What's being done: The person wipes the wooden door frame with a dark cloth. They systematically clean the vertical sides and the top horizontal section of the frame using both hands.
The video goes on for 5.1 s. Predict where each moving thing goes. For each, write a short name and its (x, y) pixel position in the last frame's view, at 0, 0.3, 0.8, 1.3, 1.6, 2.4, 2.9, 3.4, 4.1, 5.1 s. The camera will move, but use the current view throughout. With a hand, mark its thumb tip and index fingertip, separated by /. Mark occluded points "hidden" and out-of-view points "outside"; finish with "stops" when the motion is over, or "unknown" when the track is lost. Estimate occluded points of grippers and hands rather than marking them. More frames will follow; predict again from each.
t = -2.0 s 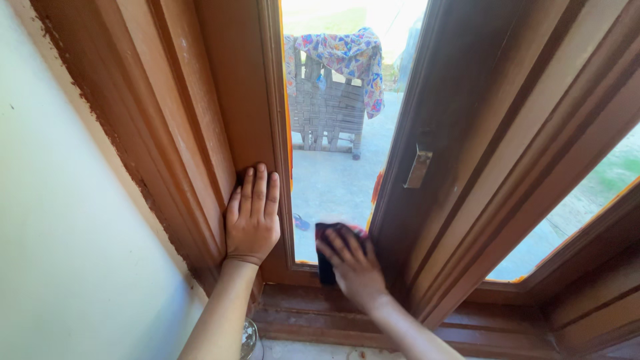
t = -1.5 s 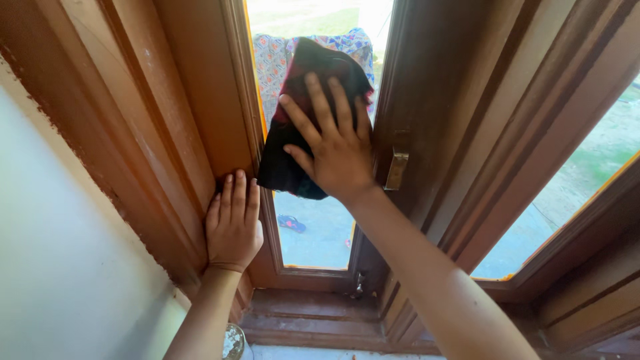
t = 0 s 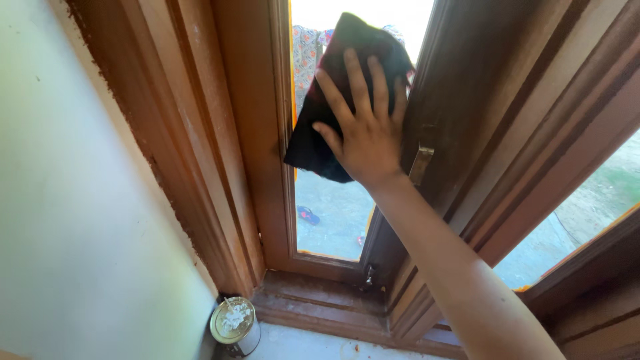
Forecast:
dark black and red cloth: (347, 98) (347, 89) (338, 145) (337, 137) (360, 123) (350, 156) outside (333, 104) outside outside
left hand: (286, 203)/(262, 157) (278, 168)/(247, 122) (285, 31)/outside (297, 53)/outside (296, 55)/outside outside outside outside outside outside
right hand: (314, 126)/(320, 76) (311, 116)/(316, 63) (320, 160)/(312, 121) (318, 153)/(313, 110) (342, 137)/(344, 91) (340, 159)/(305, 135) outside (328, 126)/(288, 92) outside outside

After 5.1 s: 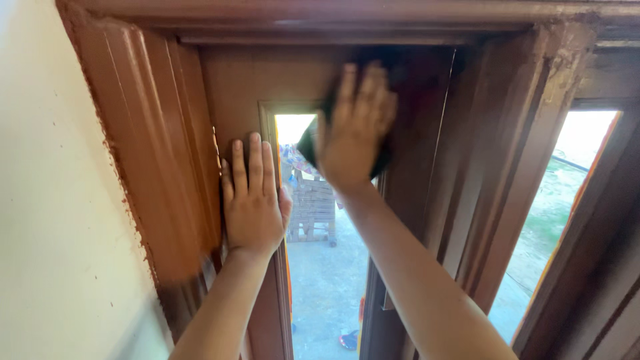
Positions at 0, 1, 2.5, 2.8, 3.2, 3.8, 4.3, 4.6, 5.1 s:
dark black and red cloth: (362, 115) (358, 185) (308, 162) (314, 274) (318, 203) (269, 128) (334, 240) (290, 137) (334, 218)
left hand: (282, 187)/(262, 144) (280, 189)/(264, 139) (229, 173)/(227, 177) (229, 171)/(228, 172) (295, 239)/(277, 220) (302, 129)/(286, 111) (351, 265)/(364, 238) (335, 153)/(319, 110) (357, 254)/(374, 222)
right hand: (313, 111)/(350, 67) (345, 196)/(336, 165) (286, 188)/(283, 146) (315, 294)/(284, 281) (308, 184)/(297, 173) (377, 104)/(384, 62) (381, 117)/(381, 85) (382, 116)/(381, 86) (372, 120)/(383, 86)

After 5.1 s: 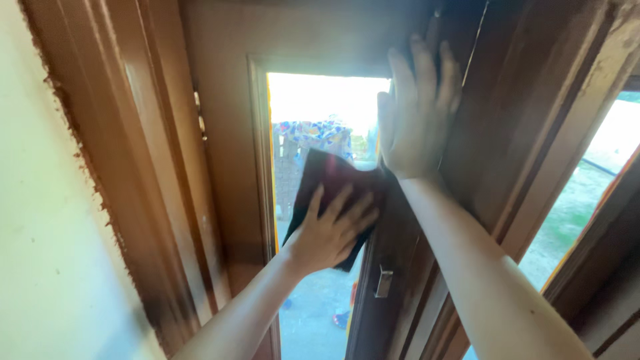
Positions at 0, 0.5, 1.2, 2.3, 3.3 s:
dark black and red cloth: (333, 205) (268, 142) (326, 233) (368, 60) (383, 60)
left hand: (356, 245)/(376, 212) (314, 171)/(309, 123) (343, 264)/(363, 236) (395, 99)/(395, 34) (451, 71)/(408, 20)
right hand: (381, 94)/(396, 53) (388, 94)/(395, 53) (387, 99)/(394, 59) (387, 94)/(455, 36) (501, 88)/(489, 83)

